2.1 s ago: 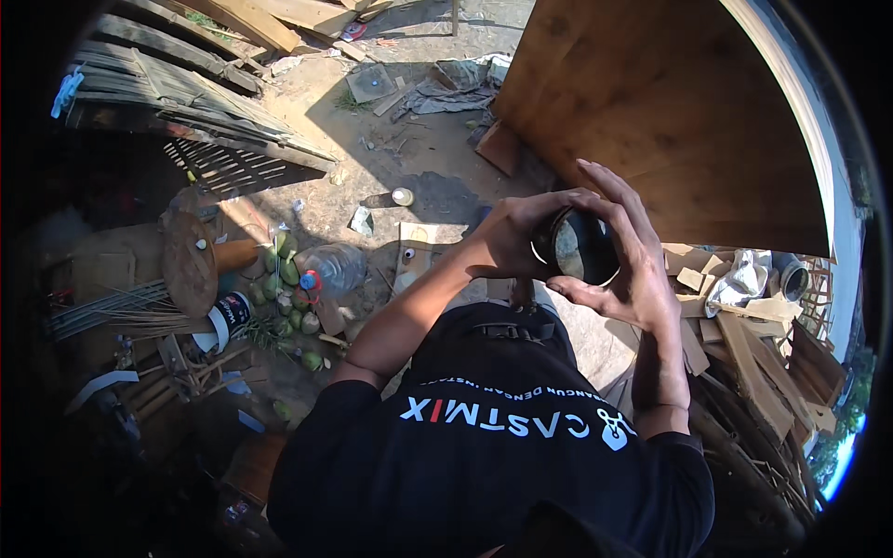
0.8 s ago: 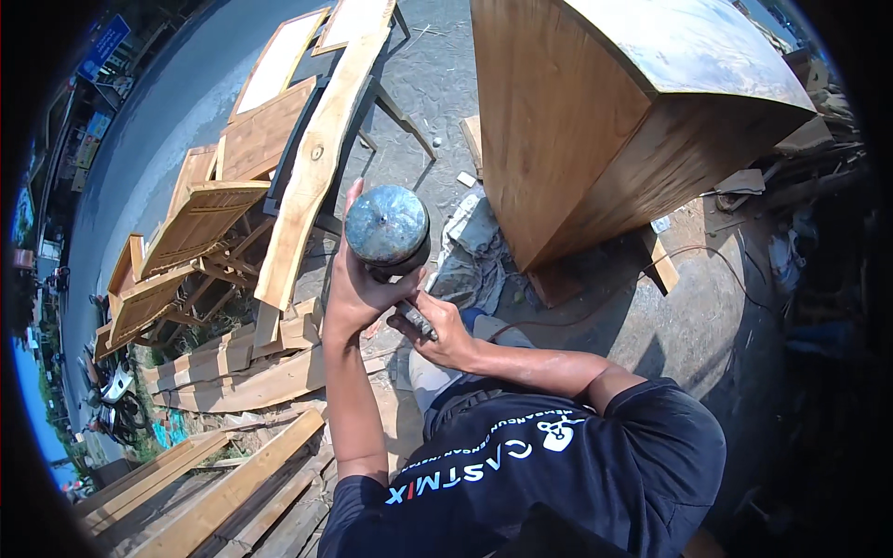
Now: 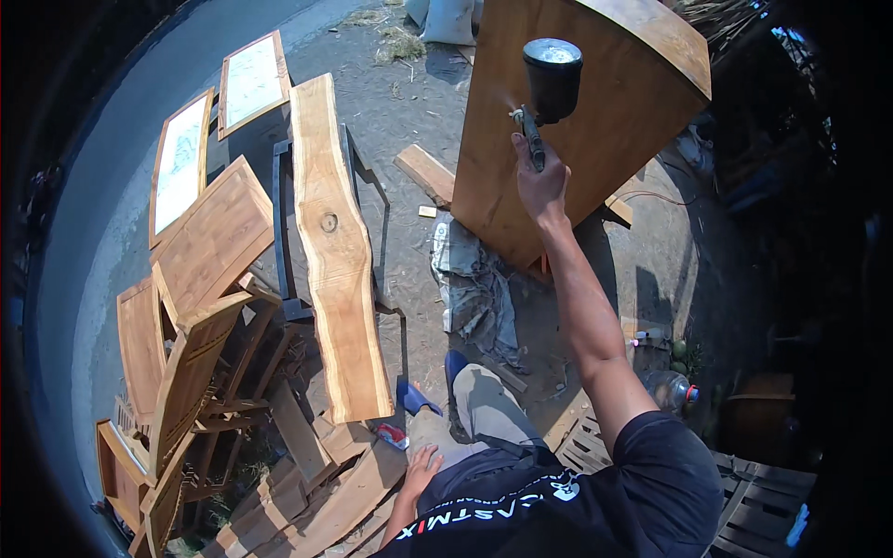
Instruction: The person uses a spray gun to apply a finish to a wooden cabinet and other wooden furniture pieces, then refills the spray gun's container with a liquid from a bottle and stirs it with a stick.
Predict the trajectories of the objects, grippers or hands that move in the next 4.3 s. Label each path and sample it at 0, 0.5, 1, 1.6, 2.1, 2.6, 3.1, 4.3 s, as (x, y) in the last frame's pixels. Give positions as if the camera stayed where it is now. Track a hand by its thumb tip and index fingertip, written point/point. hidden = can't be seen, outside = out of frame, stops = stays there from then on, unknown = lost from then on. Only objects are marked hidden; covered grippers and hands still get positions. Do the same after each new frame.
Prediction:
spray gun with black paint cup: (546, 106) (543, 1) (517, 2) (490, 52) (476, 170) (462, 214) (466, 218) outside
round metal paint cup lid: (553, 53) hidden hidden (496, 12) (482, 143) (466, 194) (470, 198) hidden
orange air hose: (649, 194) (519, 185) (506, 184) (473, 203) (460, 268) (454, 300) (458, 303) (515, 170)
left hand: (441, 458)/(434, 447) (403, 457)/(394, 452) unknown
right hand: (518, 138)/(528, 155) (504, 32)/(524, 58) (481, 32)/(505, 57) (463, 80)/(480, 98) (455, 190)/(465, 201) (446, 227)/(454, 237) (451, 231)/(460, 240) (502, 5)/(529, 24)

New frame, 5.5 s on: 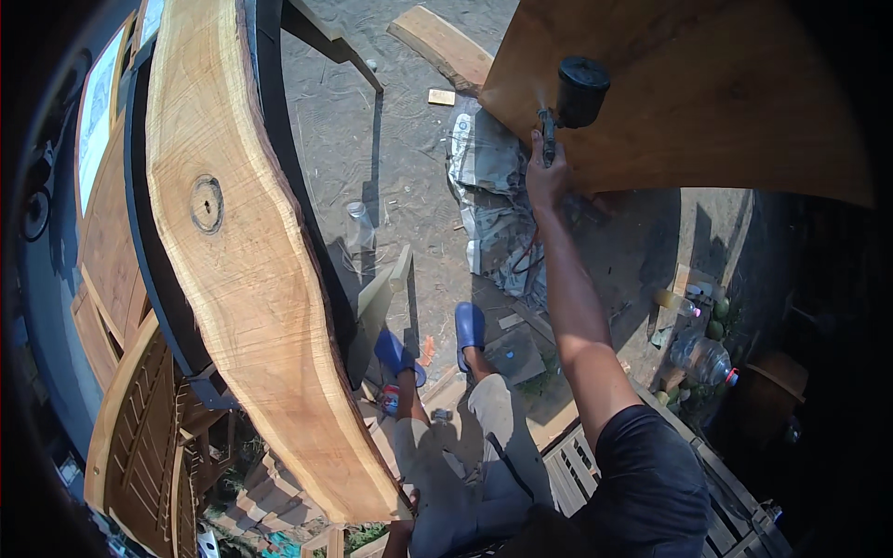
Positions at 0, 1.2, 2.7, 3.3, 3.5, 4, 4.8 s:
spray gun with black paint cup: (569, 107) (639, 107) (752, 24) hidden hidden hidden (589, 152)
round metal paint cup lid: (585, 73) (663, 63) hidden hidden hidden hidden (607, 123)
orange air hose: (530, 254) (573, 283) (647, 311) hidden hidden (682, 328) (533, 277)
left hand: (417, 492)/(408, 485) (423, 475)/(400, 465) (425, 450)/(400, 430) (423, 441)/(397, 420) (424, 444)/(397, 422) (423, 455)/(395, 436) (431, 478)/(396, 463)
right hand: (533, 134)/(541, 150) (603, 143)/(605, 162) (712, 57)/(711, 109) unknown

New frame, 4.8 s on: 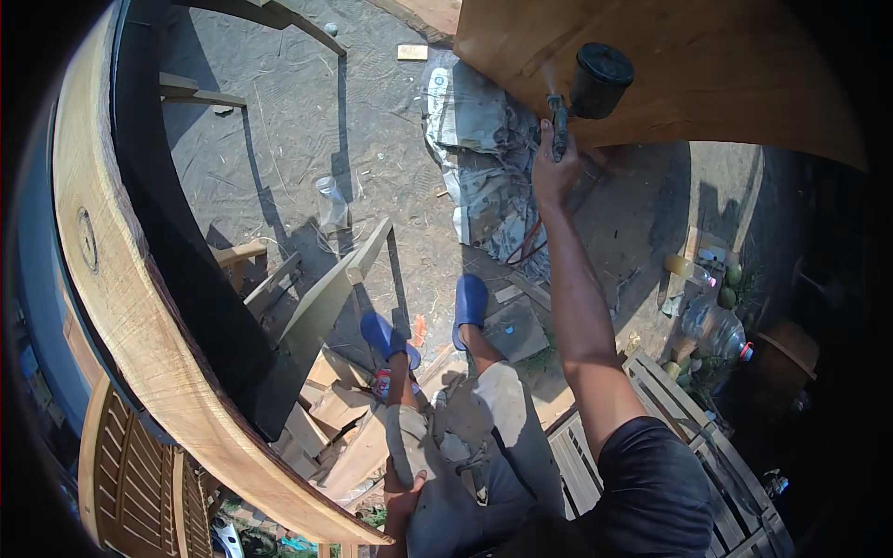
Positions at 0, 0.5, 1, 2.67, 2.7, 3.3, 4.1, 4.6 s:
spray gun with black paint cup: (585, 98) (536, 117) (629, 101) hidden hidden (617, 134) (592, 145) (810, 199)
round metal paint cup lid: (606, 63) (548, 88) (650, 61) hidden hidden (640, 105) (611, 116) (850, 166)
orange air hose: (525, 251) (494, 253) (573, 279) (730, 368) (706, 355) (553, 276) (539, 281) (651, 332)
left hand: (426, 475)/(390, 458) (417, 482)/(385, 465) (427, 467)/(379, 450) (419, 429)/(377, 409) (419, 429)/(375, 410) (417, 457)/(376, 442) (413, 461)/(372, 443) (412, 443)/(369, 419)
right hand: (543, 123)/(550, 138) (508, 138)/(518, 147) (588, 142)/(594, 148) (847, 192)/(818, 204) (820, 179)/(793, 195) (576, 160)/(583, 164) (562, 173)/(568, 176) (760, 230)/(748, 224)

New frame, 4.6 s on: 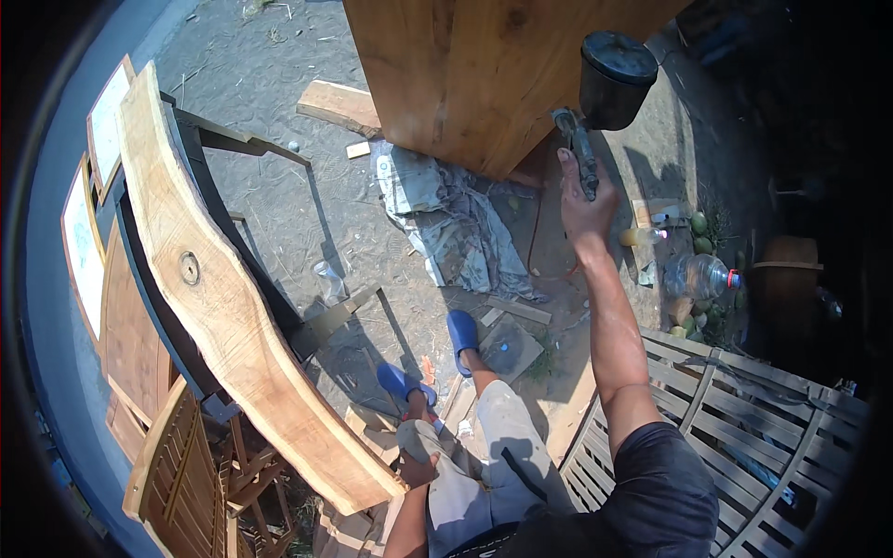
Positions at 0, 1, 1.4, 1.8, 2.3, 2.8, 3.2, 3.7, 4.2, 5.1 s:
spray gun with black paint cup: (601, 109) (647, 309) (617, 315) (698, 321) (739, 213) (741, 165) (742, 150) (769, 163) (769, 150) (721, 167)
round metal paint cup lid: (619, 57) (688, 268) (628, 280) (704, 279) (763, 207) (759, 165) (784, 156) (780, 170) (772, 162) (724, 178)
orange air hose: (532, 258) (707, 142) (704, 301) (763, 287) (775, 152) (749, 96) (753, 110) (767, 127) (768, 137) (718, 160)
left hand: (439, 455)/(398, 445) (405, 511)/(404, 499) (553, 465)/(527, 429) (729, 336)/(719, 261) (734, 232)/(746, 170) (738, 184)/(745, 139) (745, 171)/(749, 141) (762, 162)/(774, 162) (765, 151)/(774, 160) (715, 165)/(731, 181)
right hand: (565, 155)/(570, 158) (594, 359)/(582, 355) (592, 386)/(591, 361) (657, 378)/(669, 337) (781, 239)/(789, 189) (760, 162)/(774, 150) (785, 164)/(788, 152) (794, 174)/(783, 169) (732, 211)/(723, 212) (670, 201)/(670, 206)

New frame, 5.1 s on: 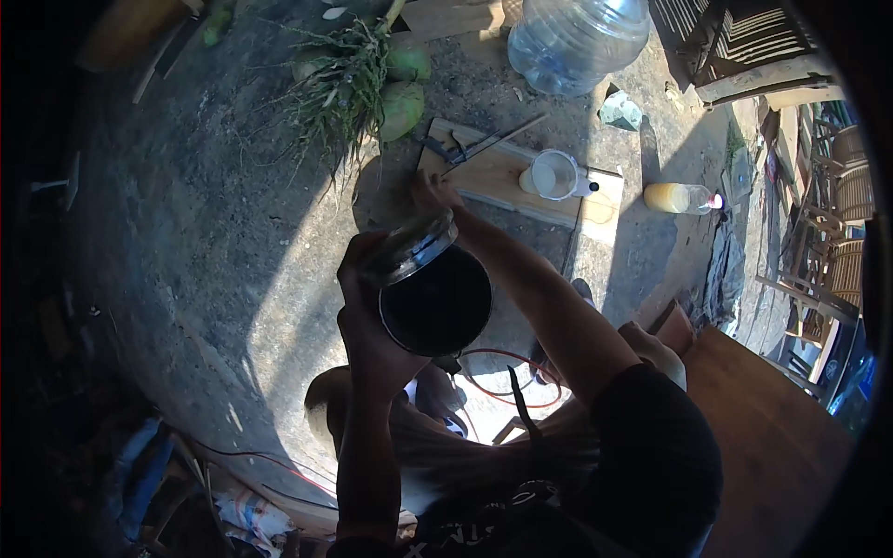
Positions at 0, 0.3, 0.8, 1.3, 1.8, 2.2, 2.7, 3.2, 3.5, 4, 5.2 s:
spray gun with black paint cup: (434, 307) (375, 233) (408, 221) (458, 197) (458, 196) (446, 218) (452, 224) (453, 222) (450, 221) (449, 216) (469, 222)
round metal paint cup lid: (416, 251) (353, 168) (400, 172) (467, 151) (458, 147) (441, 159) (453, 168) (458, 166) (456, 164) (452, 163) (462, 168)
thin wooden stirring stick: (573, 248) (573, 248) (584, 216) (707, 247) (778, 267) (624, 200) (567, 179) (577, 179) (572, 187) (646, 235) hidden
clear plastic mixing cup: (551, 176) (551, 176) (551, 176) (551, 176) (551, 176) (551, 176) (551, 176) (551, 176) (551, 176) (551, 176) (596, 206)
orange air hose: (509, 357) (515, 370) (496, 369) (499, 369) (491, 374) (485, 372) (495, 363) (500, 362) (501, 360) (509, 356) (480, 355)
left hand: (460, 314)/(373, 227) (428, 260)/(354, 182) (432, 250)/(390, 173) (473, 226)/(437, 148) (480, 230)/(440, 152) (473, 247)/(426, 162) (476, 253)/(437, 179) (481, 255)/(443, 177) (480, 254)/(438, 172) (478, 248)/(438, 172) (487, 247)/(440, 162)
right hand: (420, 194)/(418, 182) (439, 228)/(444, 221) (566, 248)/(570, 255) (688, 304)/(697, 296) (748, 322)/(761, 277) (664, 205)/(654, 195) (584, 168)/(581, 168) (583, 177)/(578, 173) (597, 187)/(591, 179) (667, 291)/(663, 283) (565, 224)/(607, 174)

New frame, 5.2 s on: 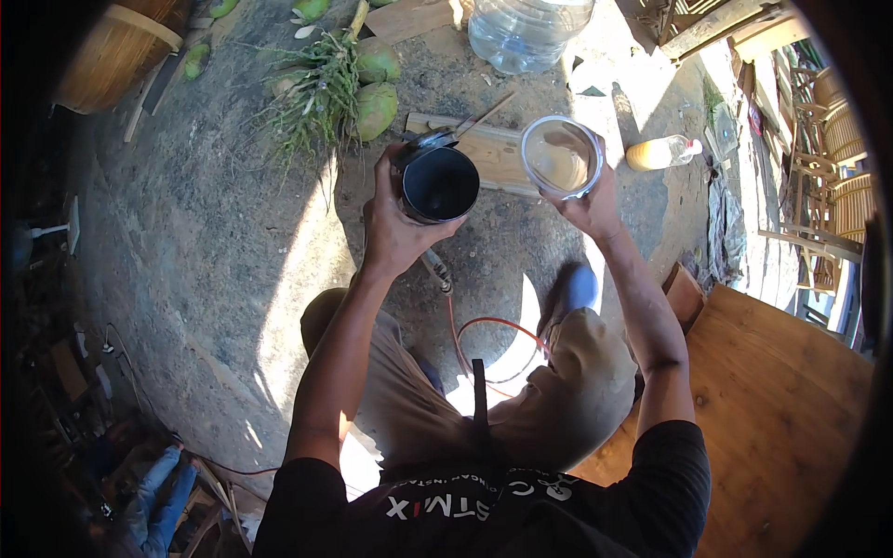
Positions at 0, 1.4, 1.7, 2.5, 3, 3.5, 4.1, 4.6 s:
spray gun with black paint cup: (440, 193) (509, 213) (505, 212) (434, 214) (422, 199) (486, 177) (480, 166) (475, 165)
round metal paint cup lid: (424, 144) (520, 165) (513, 163) (435, 161) (427, 150) (497, 140) (493, 140) (499, 163)
clear plastic mixing cup: (560, 158) (577, 216) (571, 216) (636, 175) (616, 155) stops
orange air hose: (470, 322) (464, 337) (464, 336) (483, 323) (483, 311) (463, 323) (461, 330) (456, 333)
left hand: (461, 215)/(403, 141) (521, 246)/(491, 152) (517, 248)/(488, 154) (463, 245)/(417, 160) (451, 231)/(424, 160) (496, 206)/(487, 137) (489, 194)/(487, 131) (486, 190)/(479, 151)
right hand: (535, 183)/(566, 128) (596, 257)/(594, 177) (592, 255)/(585, 169) (626, 173)/(653, 156) (599, 154)/(630, 146) (560, 173)/(567, 159) (513, 146)/(501, 143) (519, 166)/(518, 173)

